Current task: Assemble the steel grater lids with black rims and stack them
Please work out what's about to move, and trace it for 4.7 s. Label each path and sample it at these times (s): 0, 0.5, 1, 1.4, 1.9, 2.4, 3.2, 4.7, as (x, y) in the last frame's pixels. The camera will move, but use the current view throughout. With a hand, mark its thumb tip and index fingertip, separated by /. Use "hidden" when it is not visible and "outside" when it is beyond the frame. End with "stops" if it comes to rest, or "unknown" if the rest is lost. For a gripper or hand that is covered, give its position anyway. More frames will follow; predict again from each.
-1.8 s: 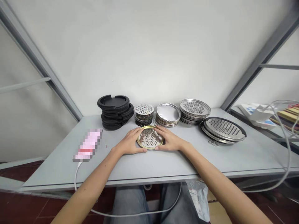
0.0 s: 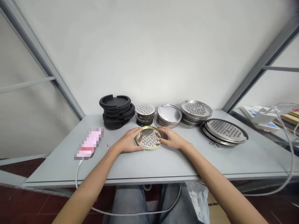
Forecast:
perforated steel grater lid: (196, 109) (196, 109) (196, 109) (196, 109) (195, 108) (196, 109) (196, 108) (152, 126)
left hand: (144, 150)/(143, 129) (144, 150)/(144, 132) (144, 150)/(143, 131) (144, 150)/(143, 132) (145, 150)/(143, 131) (145, 150)/(143, 131) (145, 150)/(143, 132) (146, 143)/(139, 118)
right hand: (157, 139)/(155, 130) (158, 135)/(155, 132) (171, 123)/(166, 121) (193, 113)/(194, 111) (192, 114)/(191, 114) (195, 113)/(193, 113) (194, 110)/(192, 111) (165, 120)/(163, 121)

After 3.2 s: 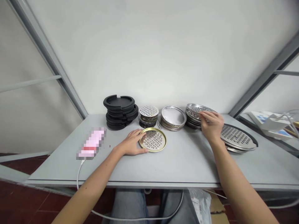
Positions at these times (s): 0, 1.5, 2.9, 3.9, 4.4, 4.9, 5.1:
perforated steel grater lid: (202, 111) (157, 128) (154, 140) stops
left hand: (148, 153)/(147, 134) (149, 145)/(143, 119) (149, 153)/(148, 132) stops
right hand: (200, 114)/(197, 114) (170, 123)/(167, 123) (161, 134)/(159, 129) (160, 136)/(158, 131) (160, 136)/(159, 132) stops

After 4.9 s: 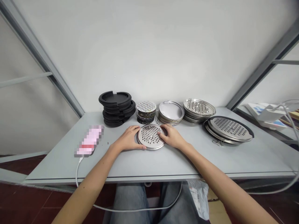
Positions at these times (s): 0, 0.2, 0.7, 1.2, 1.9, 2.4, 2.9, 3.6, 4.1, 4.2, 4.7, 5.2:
perforated steel grater lid: (151, 136) (151, 137) (151, 136) (151, 136) (151, 131) (151, 127) (151, 129) (151, 129) (152, 127) stops
left hand: (146, 150)/(143, 128) (146, 150)/(143, 128) (146, 148)/(144, 128) (147, 150)/(143, 128) (149, 143)/(150, 134) (141, 130)/(143, 126) (143, 132)/(144, 127) (144, 135)/(148, 127) (143, 132)/(145, 126) (143, 131)/(144, 125) (143, 132)/(146, 126) (144, 133)/(144, 122)
right hand: (158, 132)/(159, 127) (158, 132)/(159, 128) (158, 131)/(158, 128) (158, 132)/(158, 130) (159, 127)/(158, 126) (160, 131)/(157, 125) (159, 134)/(158, 124) (160, 132)/(156, 128) (163, 129)/(161, 124) (165, 128)/(162, 123) (161, 132)/(160, 121) (166, 128)/(162, 123)

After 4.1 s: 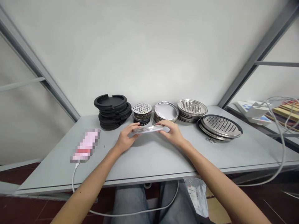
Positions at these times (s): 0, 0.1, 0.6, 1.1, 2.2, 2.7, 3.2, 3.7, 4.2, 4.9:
perforated steel grater lid: (148, 128) (149, 127) (150, 128) (149, 127) (149, 129) (147, 127) (149, 132) (149, 135) (147, 132) (147, 131)
left hand: (139, 134)/(141, 127) (139, 133)/(140, 126) (139, 134)/(142, 128) (140, 134)/(140, 124) (138, 134)/(141, 127) (139, 134)/(140, 128) (140, 138)/(144, 132) (144, 146)/(146, 134) (143, 139)/(144, 129) (143, 141)/(147, 133)
right hand: (158, 130)/(156, 125) (160, 128)/(157, 124) (156, 133)/(155, 122) (161, 129)/(157, 124) (160, 129)/(157, 125) (160, 129)/(157, 123) (160, 134)/(154, 127) (160, 134)/(154, 129) (156, 136)/(152, 129) (152, 141)/(149, 132)

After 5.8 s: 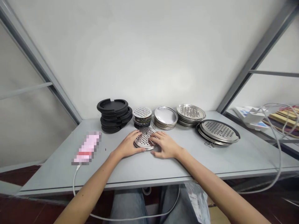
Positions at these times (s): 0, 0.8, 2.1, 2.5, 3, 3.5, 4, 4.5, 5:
perforated steel grater lid: (147, 139) (152, 142) (162, 143) (163, 143) (163, 143) (164, 142) (165, 143) (165, 143) (163, 143)
round black base with raised rim: (113, 106) (113, 106) (110, 107) (109, 112) (128, 138) (132, 146) (138, 142) (139, 141) (143, 145)
left hand: (144, 151)/(142, 132) (149, 150)/(149, 133) (105, 108)/(104, 108) (105, 122)/(106, 119) (128, 155)/(129, 151) (129, 160)/(134, 150) (139, 145)/(140, 133) (133, 142)/(137, 134) (136, 144)/(142, 136)
right hand: (152, 153)/(148, 142) (153, 140)/(150, 132) (162, 141)/(159, 134) (163, 141)/(159, 134) (163, 141)/(160, 134) (165, 141)/(160, 134) (165, 145)/(162, 139) (168, 159)/(165, 145) (165, 156)/(161, 149)

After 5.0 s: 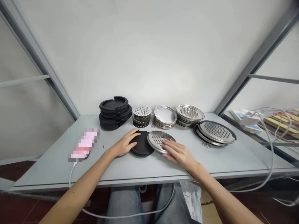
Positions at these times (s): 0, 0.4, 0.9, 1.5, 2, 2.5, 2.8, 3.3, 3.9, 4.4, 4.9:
perforated steel grater lid: (162, 142) (152, 141) (150, 139) (149, 138) (149, 138) (146, 138) (145, 139) (145, 139) (144, 138) stops
left hand: (135, 142)/(141, 135) (139, 144)/(144, 135) (137, 139)/(139, 131) (139, 153)/(140, 134) (137, 154)/(140, 134) (138, 154)/(140, 132) (139, 154)/(140, 132) (136, 150)/(134, 129) (134, 149)/(133, 129) (134, 147)/(133, 129) (135, 145)/(133, 128)
right hand: (164, 155)/(160, 147) (156, 156)/(150, 151) (153, 130)/(150, 130) (153, 142)/(149, 134) (157, 151)/(151, 131) (152, 152)/(148, 131) (151, 152)/(147, 130) (155, 149)/(152, 129) (154, 148)/(152, 127) stops

